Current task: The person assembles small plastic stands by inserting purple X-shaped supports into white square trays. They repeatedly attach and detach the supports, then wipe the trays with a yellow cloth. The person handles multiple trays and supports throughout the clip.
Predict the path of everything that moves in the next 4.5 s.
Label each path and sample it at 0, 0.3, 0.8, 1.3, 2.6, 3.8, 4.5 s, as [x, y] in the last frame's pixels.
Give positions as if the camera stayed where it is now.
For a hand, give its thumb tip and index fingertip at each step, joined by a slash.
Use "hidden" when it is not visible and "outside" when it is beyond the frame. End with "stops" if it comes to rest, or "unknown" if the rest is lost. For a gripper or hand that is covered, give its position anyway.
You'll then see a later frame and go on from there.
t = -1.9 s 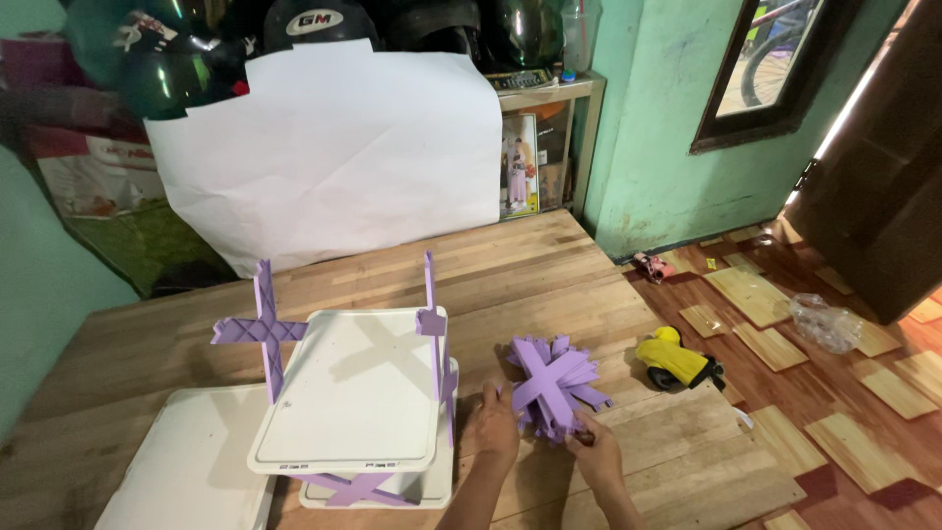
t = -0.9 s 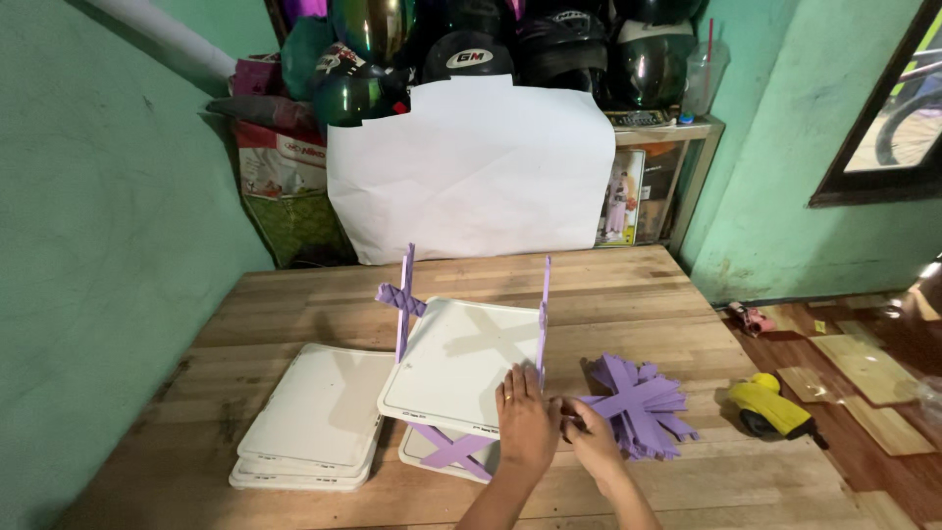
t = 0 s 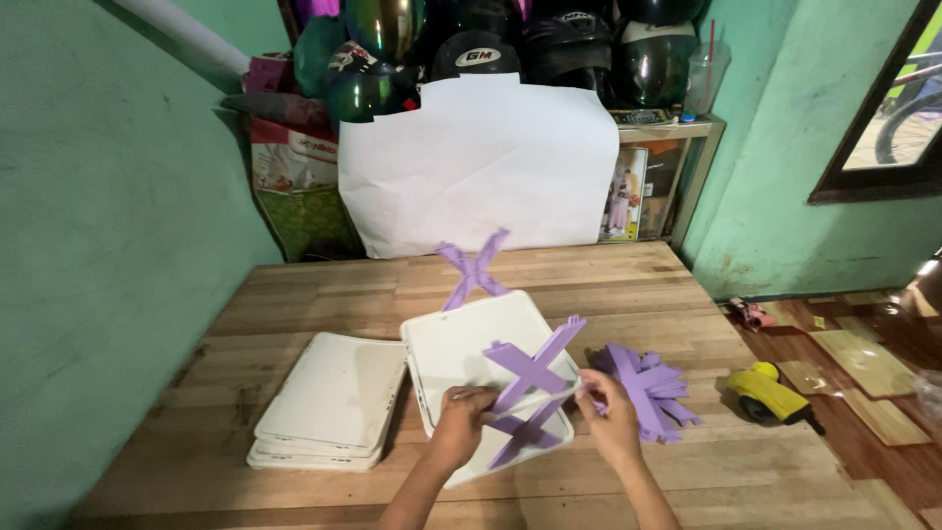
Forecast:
purple X-shaped support: [531, 368] [513, 373] [512, 377] [511, 380] [512, 384] [509, 385] [530, 388]
purple X-shaped support: [524, 431] [506, 437] [507, 446] stops
left hand: [488, 415]/[498, 398] [478, 418]/[473, 394] [485, 406]/[480, 402] [481, 400]/[478, 402] [495, 411]/[474, 392] [503, 403]/[474, 405] [494, 407]/[467, 403]
right hand: [579, 395]/[581, 374] [539, 410]/[544, 380] [522, 402]/[532, 398] [522, 402]/[530, 397] [518, 410]/[535, 390] [513, 404]/[539, 390] [519, 406]/[545, 390]

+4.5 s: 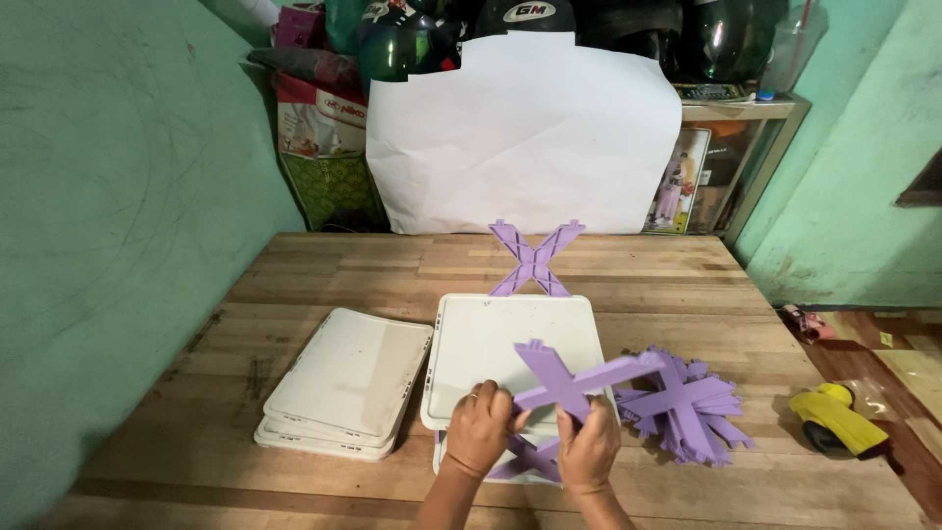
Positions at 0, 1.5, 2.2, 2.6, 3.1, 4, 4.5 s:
white square tray: [515, 358] [512, 359] [517, 356] [503, 364] [504, 370] [511, 384] [515, 398]
white square tray: [512, 452] [512, 452] [519, 448] [495, 459] [524, 466] [501, 479] [512, 492]
purple X-shaped support: [568, 389] [687, 393] [683, 399] stops
purple X-shaped support: [533, 261] [533, 261] [534, 258] [545, 266] [577, 295] [606, 372] [552, 435]
purple X-shaped support: hidden hidden [447, 436] hidden hidden [579, 496] hidden
purple X-shaped support: [531, 458] [531, 458] [559, 454] [496, 469] [465, 491] hidden hidden
left hand: [528, 407]/[498, 400] [650, 419]/[636, 384] [547, 433]/[537, 420] [517, 441]/[492, 418] [456, 421]/[432, 404] [429, 374]/[432, 352] [448, 342]/[466, 322]
right hand: [554, 407]/[585, 394] [679, 447]/[711, 421] [608, 410]/[601, 408] [570, 438]/[560, 442] [542, 459]/[540, 458] [627, 419]/[623, 400] [576, 452]/[589, 438]

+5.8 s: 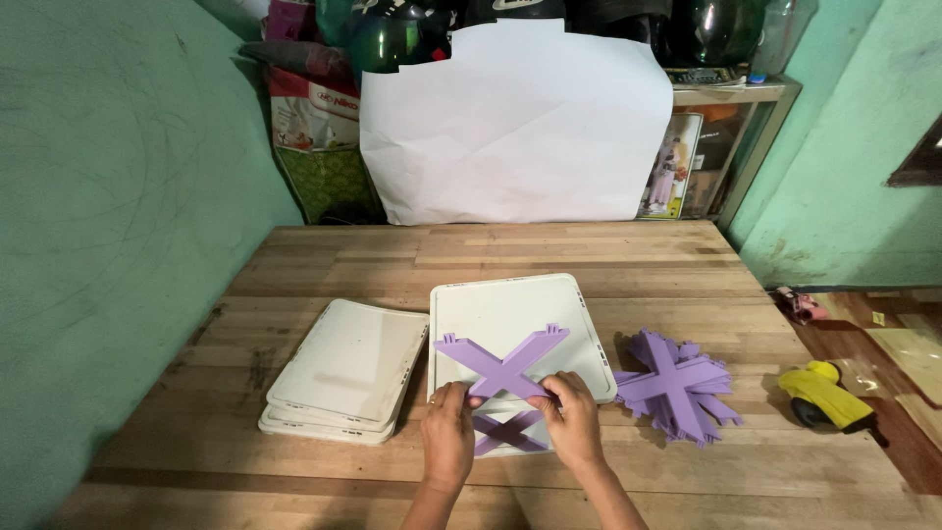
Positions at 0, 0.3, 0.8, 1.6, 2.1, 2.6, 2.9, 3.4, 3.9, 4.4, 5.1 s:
white square tray: [515, 333] [516, 333] [515, 334] [517, 336] [519, 337] [517, 339] [517, 342] [516, 337] [522, 344] stops
white square tray: [509, 430] [509, 430] [509, 430] [509, 430] [509, 430] [509, 430] [509, 430] [516, 431] [519, 484] [519, 491] [524, 492]
purple X-shaped support: [503, 371] [503, 371] [499, 355] [693, 336] [673, 377] [665, 383] stops
purple X-shaped support: hidden hidden hidden hidden hidden hidden [586, 409] [586, 408] [613, 424] [617, 431] [620, 429]
left hand: [464, 400]/[468, 396] [466, 396]/[469, 394] [472, 387]/[474, 391] [499, 385]/[496, 382] [500, 386]/[495, 384] [500, 390]/[494, 386] [488, 393]/[485, 389] [451, 404]/[464, 402] [452, 386]/[473, 375] [428, 371]/[476, 368] [430, 378]/[482, 371]
right hand: [523, 396]/[542, 394] [524, 395]/[542, 393] [534, 383]/[544, 389] [686, 382]/[677, 396] [670, 414]/[670, 423] [661, 422]/[683, 429] [626, 413]/[637, 411] [552, 412]/[557, 391] [580, 379]/[547, 363] [591, 367]/[534, 365] [604, 363]/[538, 369]

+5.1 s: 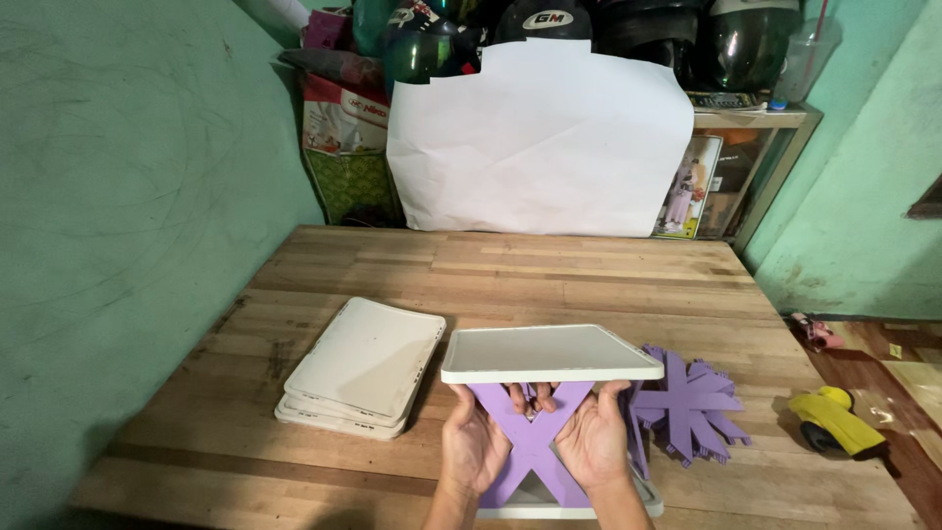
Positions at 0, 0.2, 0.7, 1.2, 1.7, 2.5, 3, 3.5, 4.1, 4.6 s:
white square tray: [545, 352] [543, 351] [548, 357] [549, 355] [551, 357] [552, 357] [552, 355] [549, 360] [537, 386] [522, 370]
white square tray: [545, 492] [546, 492] [544, 499] [548, 499] [549, 500] [547, 504] [550, 503] [541, 479] [524, 489] [512, 474]
purple X-shaped support: [636, 442] [635, 438] [637, 447] [641, 445] [643, 445] [640, 448] [641, 446] [624, 479] [573, 480] [562, 454]
purple X-shaped support: [531, 440] [530, 440] [527, 443] [533, 444] [531, 446] [530, 449] [533, 451] [510, 448] [465, 436] [456, 428]
left hand: [453, 379]/[503, 375] [452, 381]/[505, 383] [450, 375]/[507, 390] [449, 375]/[510, 390] [444, 373]/[508, 397] [448, 369]/[504, 402] [434, 374]/[497, 414] [437, 361]/[491, 385] [428, 345]/[458, 351] [410, 346]/[414, 347]
right hand: [624, 374]/[558, 377] [618, 373]/[557, 378] [622, 376]/[557, 388] [629, 372]/[561, 391] [626, 371]/[564, 397] [629, 367]/[567, 402] [632, 372]/[562, 398] [618, 395]/[588, 389] [611, 434]/[609, 412] [587, 404]/[584, 396]

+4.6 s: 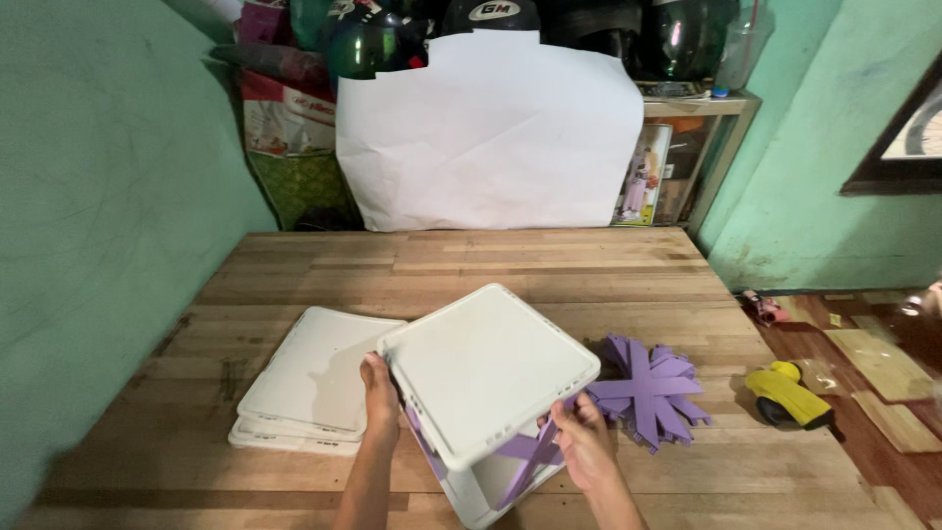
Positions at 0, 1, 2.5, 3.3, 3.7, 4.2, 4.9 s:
white square tray: [487, 371] [511, 349] [511, 349] [503, 347] [507, 352] stops
white square tray: [483, 478] [511, 490] [513, 490] [503, 478] [506, 477] [515, 482] [521, 482]
purple X-shaped support: [533, 450] [513, 438] [517, 446] [507, 437] [510, 440] [519, 444] [521, 449]
purple X-shaped support: [422, 437] [421, 426] [425, 428] [420, 418] [419, 422] [425, 432] [426, 432]
left hand: [370, 355]/[375, 355] [417, 369]/[490, 377] [427, 376]/[488, 379] [464, 377]/[473, 361] [502, 383]/[456, 356] [513, 385]/[461, 368] [436, 393]/[494, 391]
right hand: [553, 402]/[550, 393] [600, 371]/[541, 366] [614, 370]/[549, 405] [569, 372]/[529, 384] [519, 384]/[534, 370] [527, 385]/[543, 378] [535, 378]/[545, 369]

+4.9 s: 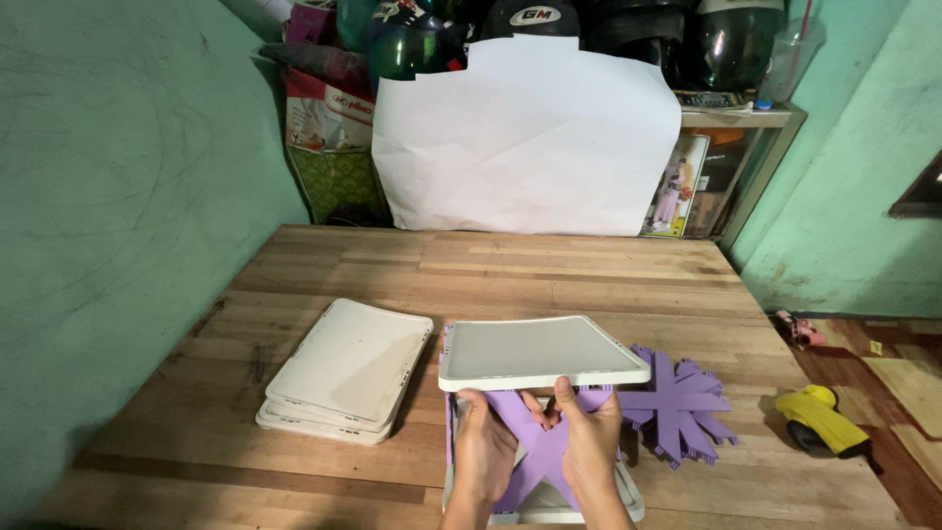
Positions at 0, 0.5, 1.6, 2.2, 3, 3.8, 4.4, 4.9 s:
white square tray: [540, 352] [527, 350] [520, 368] [526, 330] [531, 336] [527, 360] [529, 388] [554, 360]
white square tray: [542, 481] [536, 480] [503, 470] [498, 429] [519, 451] [507, 443] [513, 458] [517, 457]
purple X-shaped support: [543, 449] [528, 456] [450, 421] [435, 367] [448, 381] [437, 371] [437, 402] [427, 416]
purple X-shaped support: hidden hidden [566, 445] [540, 424] [546, 430] [541, 443] [556, 458] [560, 470]
purple X-shaped support: [449, 424] [443, 430] hidden hidden hidden [525, 333] [512, 343] [508, 332]
left hand: [461, 386]/[519, 389] [442, 381]/[506, 403] [418, 327]/[433, 335] [407, 378]/[423, 384] [465, 357]/[523, 374] [471, 362]/[514, 385] [452, 389]/[494, 394] [488, 396]/[503, 389]
right hand: [560, 380]/[570, 371] [561, 384]/[557, 394] [607, 407]/[601, 402] [583, 374]/[580, 371] [638, 375]/[576, 366] [631, 373]/[576, 405] [614, 382]/[582, 415] [605, 402]/[612, 402]

